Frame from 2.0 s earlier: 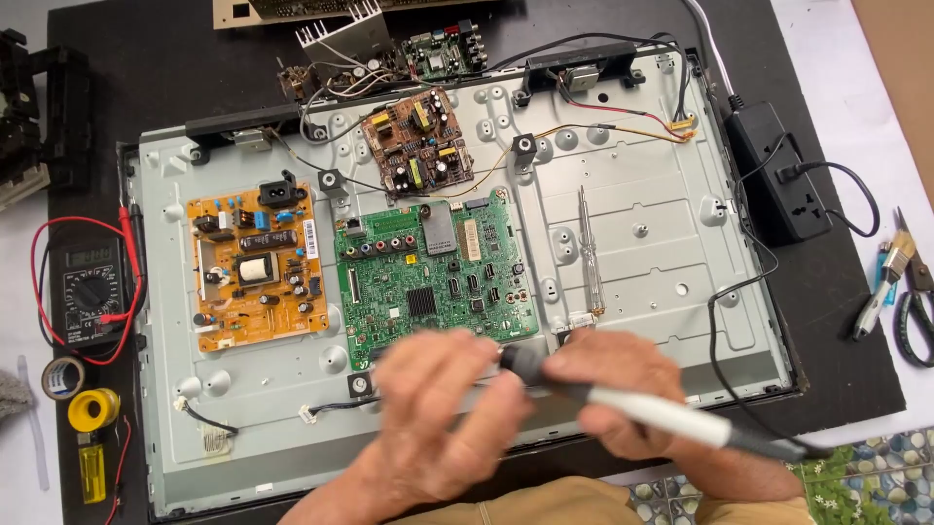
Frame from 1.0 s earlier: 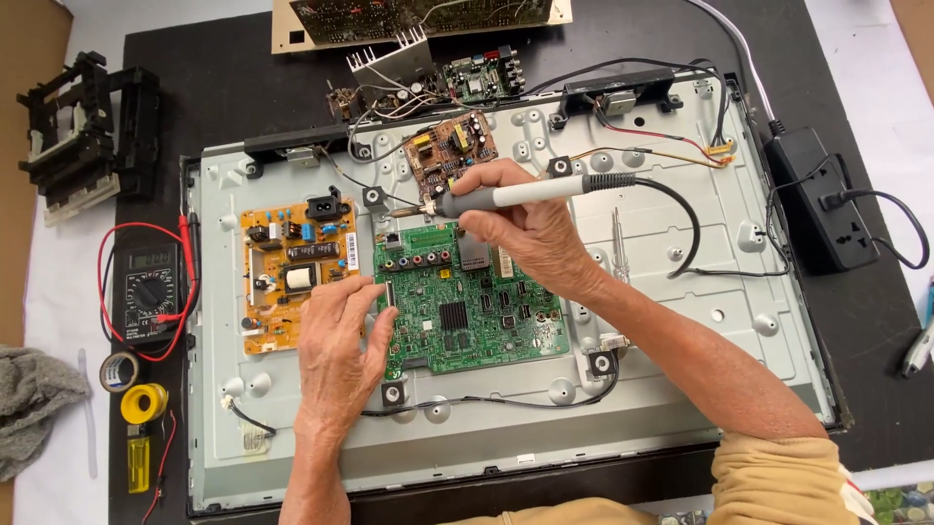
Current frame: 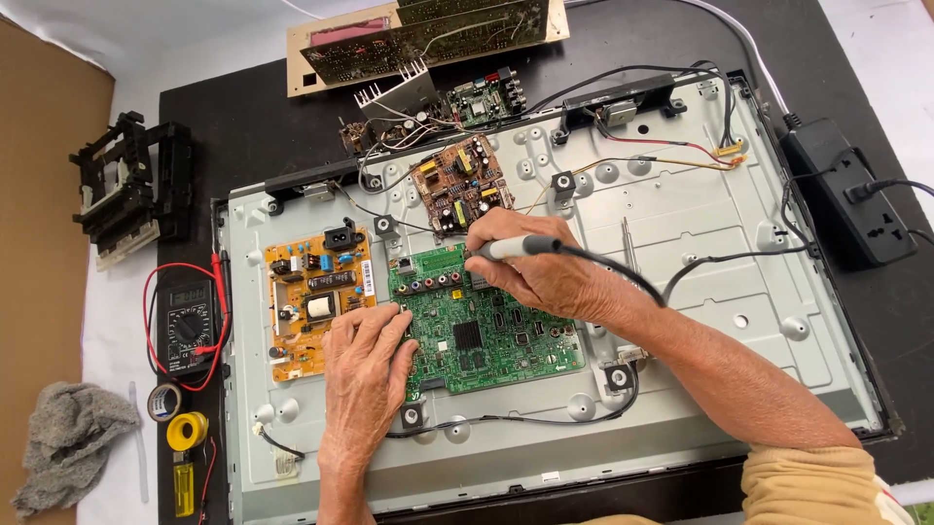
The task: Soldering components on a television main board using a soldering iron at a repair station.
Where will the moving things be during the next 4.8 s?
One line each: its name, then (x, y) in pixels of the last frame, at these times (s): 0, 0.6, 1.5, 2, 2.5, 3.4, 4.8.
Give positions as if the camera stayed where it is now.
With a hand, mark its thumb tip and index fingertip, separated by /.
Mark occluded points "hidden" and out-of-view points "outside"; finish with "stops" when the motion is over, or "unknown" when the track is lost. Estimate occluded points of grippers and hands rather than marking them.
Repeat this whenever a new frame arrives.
white and grey soldering iron: (508, 248) (491, 269) (476, 255) (434, 241) (469, 236) (448, 275) (473, 245)
right hand: (473, 262)/(475, 252) (461, 274)/(466, 263) (455, 251)/(466, 257) (435, 250)/(449, 240) (446, 242)/(461, 242) (454, 276)/(446, 264) (448, 264)/(468, 252)

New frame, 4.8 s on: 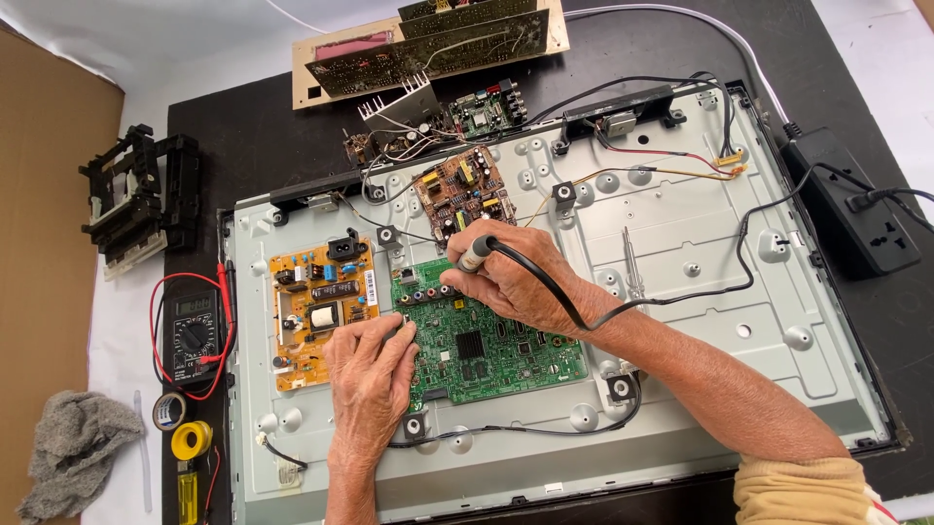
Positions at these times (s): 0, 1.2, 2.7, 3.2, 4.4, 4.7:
white and grey soldering iron: (473, 257) (476, 251) (539, 272) (503, 293) (533, 301) (532, 295)
right hand: (447, 276)/(467, 263) (448, 275)/(460, 261) (480, 299)/(489, 288) (458, 317)/(461, 293) (472, 317)/(482, 302) (485, 320)/(473, 300)

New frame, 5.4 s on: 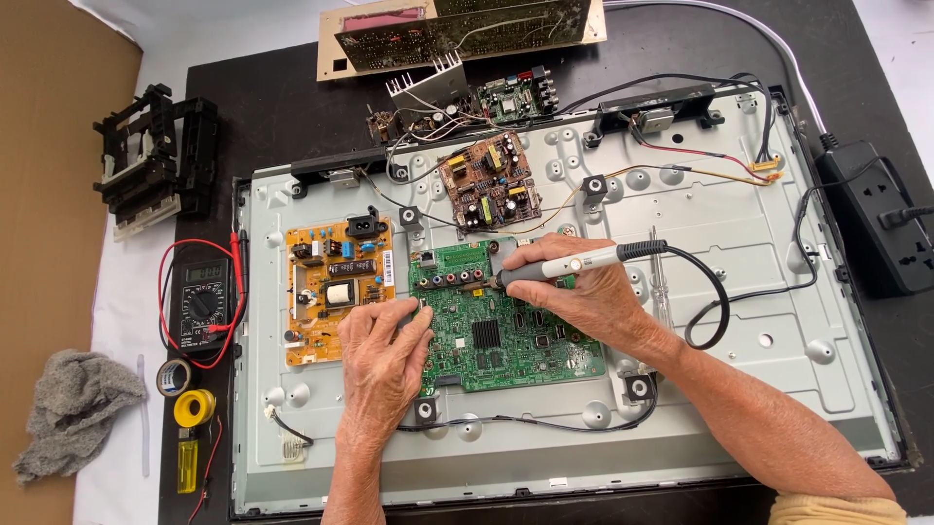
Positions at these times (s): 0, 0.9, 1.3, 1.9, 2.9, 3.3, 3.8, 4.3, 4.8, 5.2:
white and grey soldering iron: (562, 265) (561, 270) (560, 280) (560, 290) (560, 293) (560, 293) (561, 291) (561, 290) (584, 275) (576, 281)
right hand: (508, 289)/(508, 267) (508, 291)/(509, 271) (506, 298)/(503, 281) (509, 307)/(503, 288) (507, 306)/(504, 287) (508, 304)/(505, 286) (508, 303)/(506, 285) (508, 302)/(505, 284) (525, 284)/(525, 268) (520, 288)/(523, 277)

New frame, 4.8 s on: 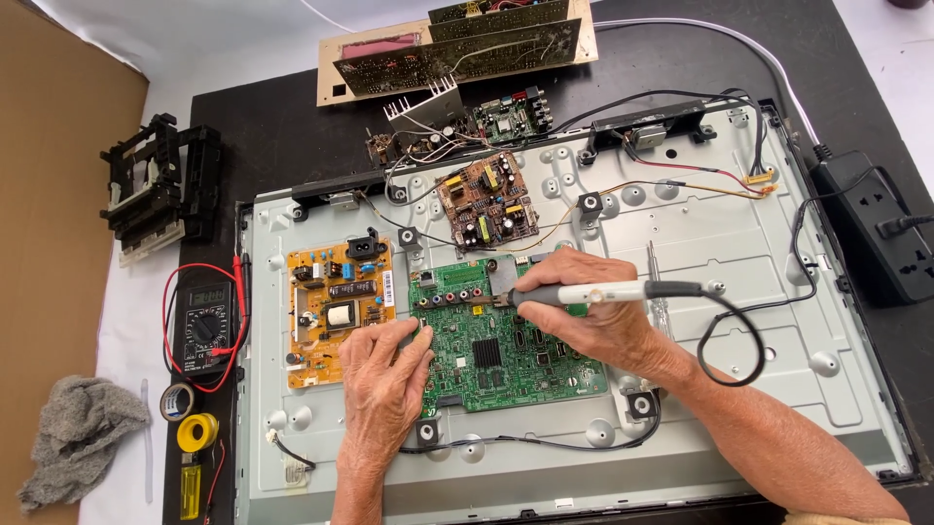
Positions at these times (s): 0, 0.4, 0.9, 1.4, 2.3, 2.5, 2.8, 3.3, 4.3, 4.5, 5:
white and grey soldering iron: (578, 293) (570, 299) (568, 299) (589, 290) (566, 358) (567, 347) (568, 342) (570, 345) (572, 338) (565, 337) (545, 334)
right hand: (519, 303)/(519, 287) (515, 306)/(517, 296) (515, 306)/(516, 298) (533, 298)/(532, 287) (509, 330)/(516, 326) (511, 322)/(518, 319) (513, 323)/(518, 317) (517, 325)/(521, 323) (514, 322)/(519, 322) (506, 328)/(510, 320) (493, 360)/(488, 322)

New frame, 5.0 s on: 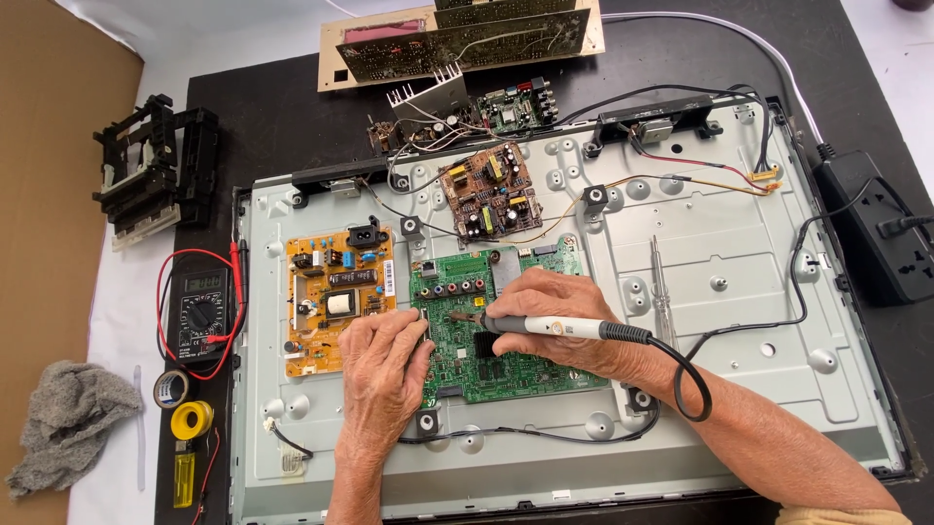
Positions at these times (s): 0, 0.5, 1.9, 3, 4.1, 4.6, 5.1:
left hand: (430, 339)/(425, 324) (429, 339)/(422, 323) (419, 338)/(416, 343) (407, 341)/(417, 338) (401, 343)/(414, 339) (407, 339)/(418, 338) (409, 339)/(418, 340)
right hand: (495, 350)/(491, 312) (503, 318)/(506, 299) (500, 323)/(505, 303) (498, 326)/(502, 307) stops

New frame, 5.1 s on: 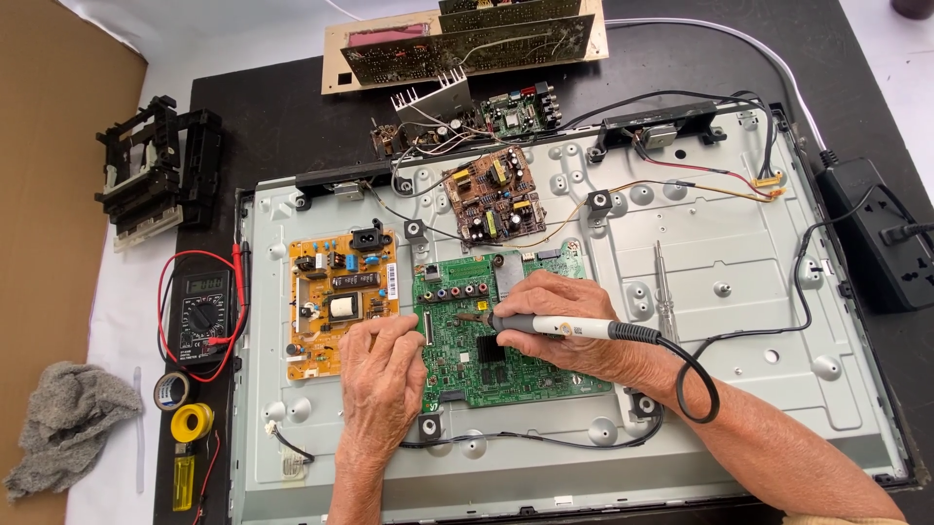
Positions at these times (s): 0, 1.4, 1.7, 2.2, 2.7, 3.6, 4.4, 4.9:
white and grey soldering iron: (555, 325) (549, 326) (547, 326) (548, 326) (546, 329) (540, 326) (556, 307) (565, 299)
right hand: (498, 335)/(500, 312) (493, 342)/(493, 313) (494, 341)/(492, 313) (498, 348)/(491, 314) (496, 349)/(488, 316) (496, 349)/(482, 314) (502, 331)/(504, 308) (506, 313)/(508, 300)

